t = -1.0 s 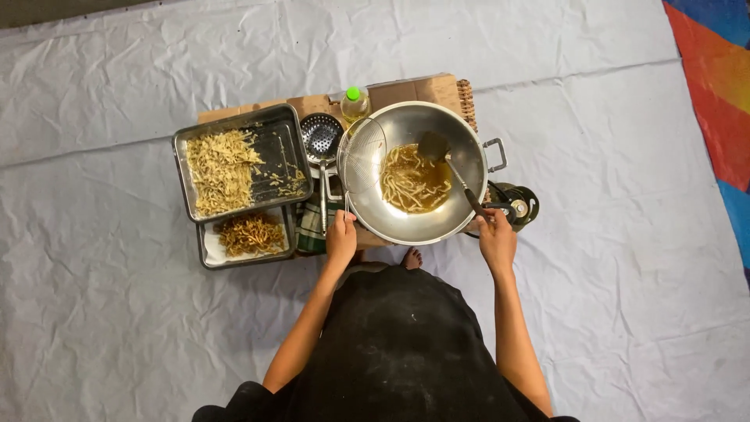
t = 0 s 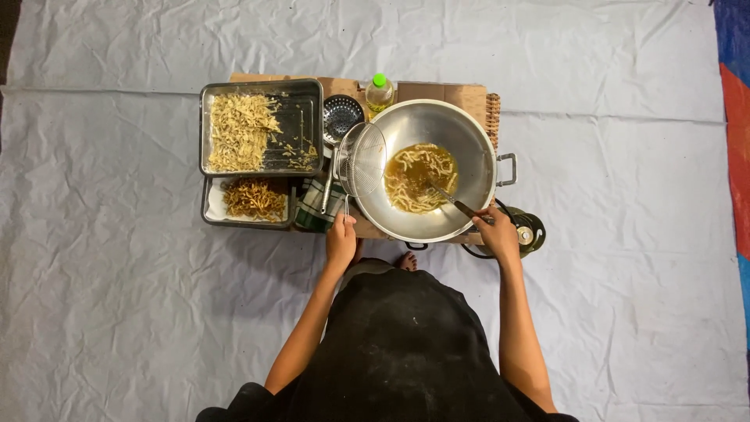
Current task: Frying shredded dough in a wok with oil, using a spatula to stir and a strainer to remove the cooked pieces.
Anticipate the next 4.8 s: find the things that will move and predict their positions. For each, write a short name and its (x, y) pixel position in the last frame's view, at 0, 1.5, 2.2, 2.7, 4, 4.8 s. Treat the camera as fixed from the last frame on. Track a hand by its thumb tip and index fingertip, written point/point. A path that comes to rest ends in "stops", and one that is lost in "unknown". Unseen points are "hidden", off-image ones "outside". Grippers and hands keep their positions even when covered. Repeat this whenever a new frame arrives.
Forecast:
metal spatula with wooden handle: (446, 197) (432, 198) (448, 206) (450, 209) (485, 182) (462, 193)
wire mesh strainer: (359, 163) (373, 168) stops
left hand: (348, 220)/(353, 221) (366, 219)/(373, 222) (356, 219)/(363, 220) (357, 220)/(365, 222) (356, 222)/(362, 225) (353, 225)/(359, 227)
right hand: (474, 218)/(475, 212) (458, 217)/(462, 202) (465, 219)/(465, 211) (467, 219)/(468, 211) (489, 208)/(489, 202) (481, 228)/(482, 221)

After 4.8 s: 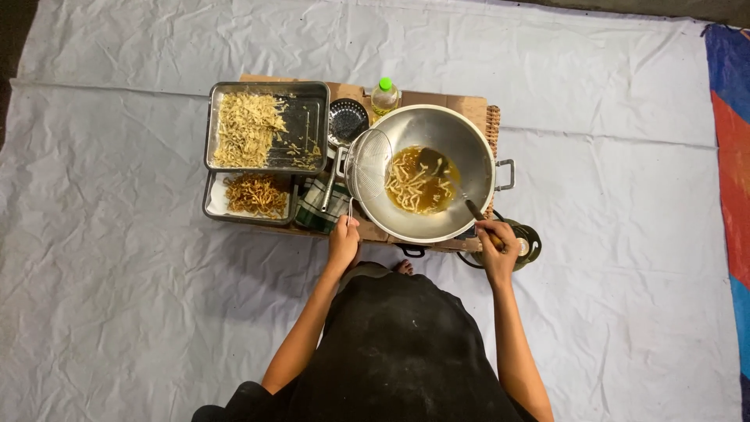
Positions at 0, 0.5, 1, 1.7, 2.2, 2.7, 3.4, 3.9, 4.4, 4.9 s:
metal spatula with wooden handle: (459, 192) (453, 207) (439, 207) (434, 207) (457, 200) (446, 208) (457, 206) (437, 197) (454, 210) (449, 193)
right hand: (477, 227)/(477, 220) (468, 228)/(468, 222) (470, 234)/(471, 228) (458, 229)/(455, 223) (470, 221)/(468, 213) (466, 226)/(463, 220) (481, 223)/(477, 216) (455, 213)/(452, 206) (477, 226)/(474, 220) (468, 208)/(465, 201)

